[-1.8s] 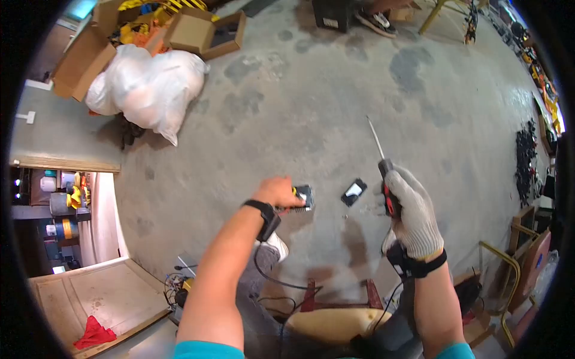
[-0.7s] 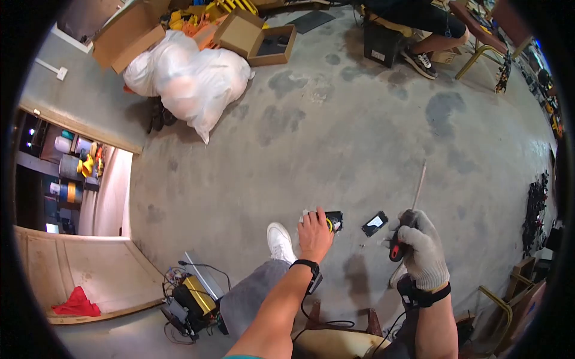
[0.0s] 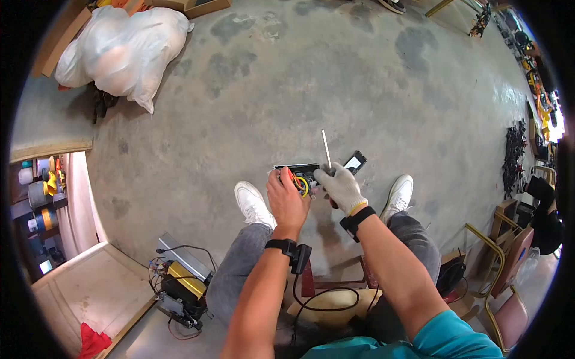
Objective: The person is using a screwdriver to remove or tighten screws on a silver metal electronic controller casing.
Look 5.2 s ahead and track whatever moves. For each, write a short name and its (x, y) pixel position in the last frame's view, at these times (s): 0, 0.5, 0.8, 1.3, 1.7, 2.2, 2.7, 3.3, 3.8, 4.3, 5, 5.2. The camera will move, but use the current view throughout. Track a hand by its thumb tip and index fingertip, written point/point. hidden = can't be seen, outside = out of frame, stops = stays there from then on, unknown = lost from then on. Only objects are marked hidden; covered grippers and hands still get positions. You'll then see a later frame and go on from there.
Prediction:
screwdriver with black and red handle: (330, 170) (328, 170) (327, 171) (327, 172) (322, 175) (338, 185) (344, 187) stops
silver metal controller with colored wires: (297, 177) (299, 175) (301, 177) (296, 178) (296, 180) (312, 192) stops
left hand: (310, 189)/(283, 168) (302, 171)/(284, 170) (296, 160)/(282, 158) (281, 173)/(284, 187) (277, 179)/(282, 186) (295, 193)/(300, 203) (306, 190)/(307, 196) (310, 189)/(304, 197) (309, 185)/(299, 198) (311, 185)/(309, 200) (329, 197)/(297, 205) (330, 198)/(297, 201)
right hand: (318, 171)/(322, 171) (315, 171)/(318, 177) (315, 173)/(318, 177) (315, 173)/(319, 178) (314, 175)/(317, 178) (328, 187)/(333, 191) (331, 191)/(339, 194) stops

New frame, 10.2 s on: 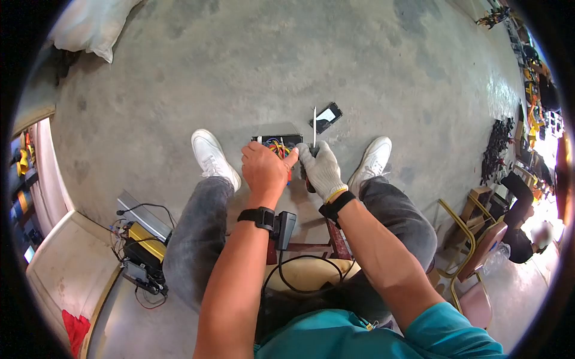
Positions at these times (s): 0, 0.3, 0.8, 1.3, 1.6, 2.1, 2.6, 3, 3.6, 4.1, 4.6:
screwdriver with black and red handle: (314, 149) (314, 148) (312, 149) (311, 150) (329, 171) (339, 174) (330, 159) (313, 166) (314, 161) (324, 160) (350, 173)
right hand: (297, 146)/(308, 155) (297, 146)/(309, 155) (298, 145)/(309, 152) (298, 145)/(308, 154) (317, 172)/(326, 175) (330, 182)/(339, 177) (324, 166)/(331, 160) (306, 171)/(317, 168) (311, 166)/(316, 163) (323, 167)/(326, 164) (355, 188)/(352, 179)

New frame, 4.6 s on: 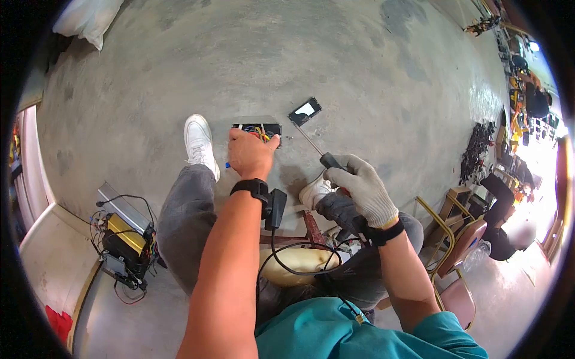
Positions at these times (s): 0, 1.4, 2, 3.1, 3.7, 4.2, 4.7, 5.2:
screwdriver with black and red handle: (326, 159) (314, 156) (313, 157) (314, 155) (313, 144) (288, 137) (280, 132) (284, 131)
right hand: (331, 173)/(328, 166) (321, 167)/(317, 165) (319, 168)/(317, 164) (322, 163)/(318, 166) (324, 158)/(325, 144) (311, 154)/(296, 135) (300, 147)/(289, 118) (303, 141)/(300, 110)

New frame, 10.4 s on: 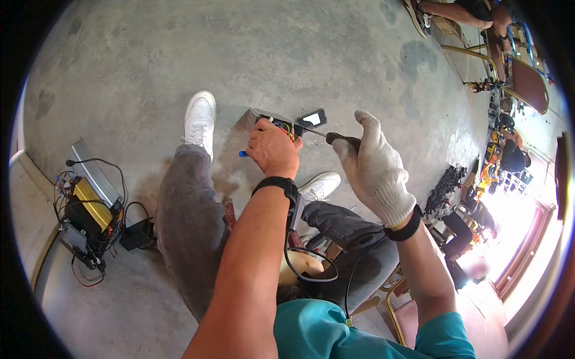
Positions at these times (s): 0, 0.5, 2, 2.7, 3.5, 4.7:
screwdriver with black and red handle: (332, 138) (331, 138) (348, 130) (333, 121) (332, 122) (395, 207)
silver metal controller with colored wires: (277, 123) (277, 123) (275, 123) (280, 126) (279, 127) (289, 164)
left hand: (294, 142)/(254, 130) (294, 142)/(254, 130) (295, 141)/(255, 128) (293, 142)/(259, 130) (294, 142)/(258, 131) (288, 133)/(302, 137)
right hand: (345, 149)/(357, 120) (341, 152)/(348, 132) (361, 140)/(369, 129) (336, 123)/(340, 122) (338, 124)/(343, 121) (425, 229)/(417, 206)

